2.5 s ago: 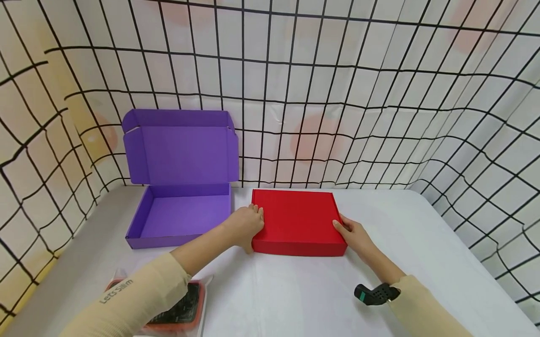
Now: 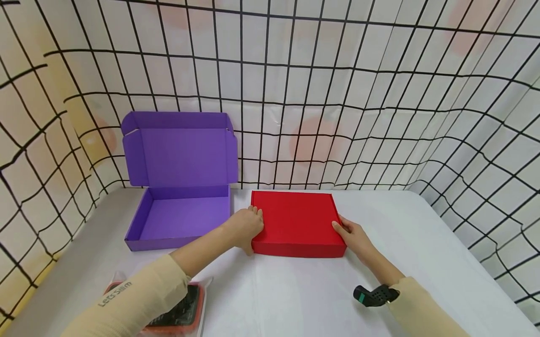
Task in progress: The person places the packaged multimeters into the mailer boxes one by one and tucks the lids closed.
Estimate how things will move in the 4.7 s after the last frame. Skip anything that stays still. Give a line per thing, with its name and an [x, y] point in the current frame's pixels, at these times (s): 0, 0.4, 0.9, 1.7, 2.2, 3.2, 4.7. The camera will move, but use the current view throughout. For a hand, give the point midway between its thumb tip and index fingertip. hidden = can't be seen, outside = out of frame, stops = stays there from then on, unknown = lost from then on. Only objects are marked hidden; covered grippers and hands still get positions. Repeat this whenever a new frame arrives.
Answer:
orange multimeter in clear bag: [162, 308] [162, 308] [162, 308] [162, 308] [162, 308] [162, 308] [148, 309]
left hand: [261, 234] [261, 231] [262, 231] [256, 225] [231, 233] [185, 246] [170, 307]
right hand: [338, 219] [338, 219] [340, 216] [329, 196] [282, 199] [233, 205] [231, 218]

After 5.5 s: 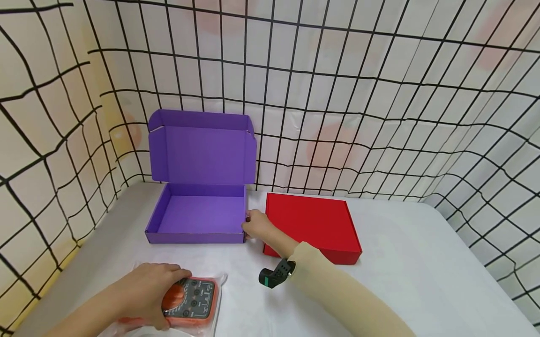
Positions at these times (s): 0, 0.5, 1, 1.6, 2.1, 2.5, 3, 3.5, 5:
orange multimeter in clear bag: [167, 301] [167, 300] [167, 300] [168, 299] [170, 297] [171, 284] [177, 272] [177, 252] [198, 199]
left hand: [187, 301] [188, 302] [188, 303] [188, 303] [190, 300] [190, 285] [194, 269] [195, 253] [213, 201]

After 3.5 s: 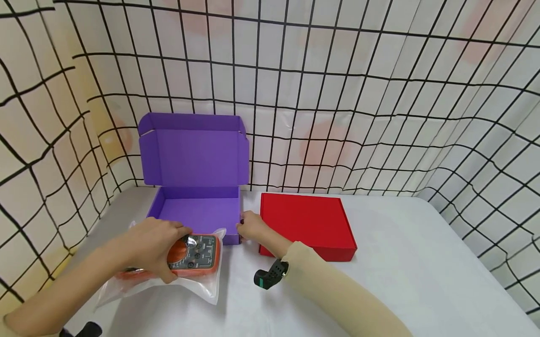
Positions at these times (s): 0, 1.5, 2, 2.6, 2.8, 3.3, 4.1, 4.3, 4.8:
orange multimeter in clear bag: [170, 256] [191, 202] [194, 202] [198, 205] [199, 208] stops
left hand: [189, 255] [206, 203] [209, 204] [213, 207] [214, 210] [215, 211] [200, 194] [180, 181] [149, 169]

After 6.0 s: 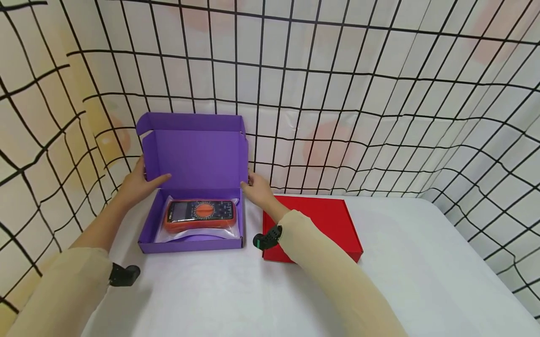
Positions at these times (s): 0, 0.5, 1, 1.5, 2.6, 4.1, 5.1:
purple mailer box: [195, 188] [195, 188] [195, 189] [196, 190] [193, 194] [192, 205] [191, 216]
right hand: [247, 174] [243, 178] [242, 183] [243, 184] [243, 187] [248, 187] [246, 191]

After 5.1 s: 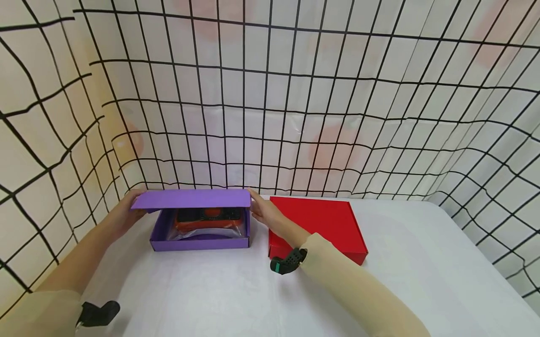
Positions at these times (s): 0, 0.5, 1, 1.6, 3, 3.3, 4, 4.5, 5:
left hand: [155, 191] [162, 198] [163, 207] [164, 220] [158, 244] [157, 244] [158, 246] [163, 224] [164, 224]
right hand: [252, 192] [250, 202] [249, 211] [249, 220] [250, 238] [251, 238] [247, 231] stops

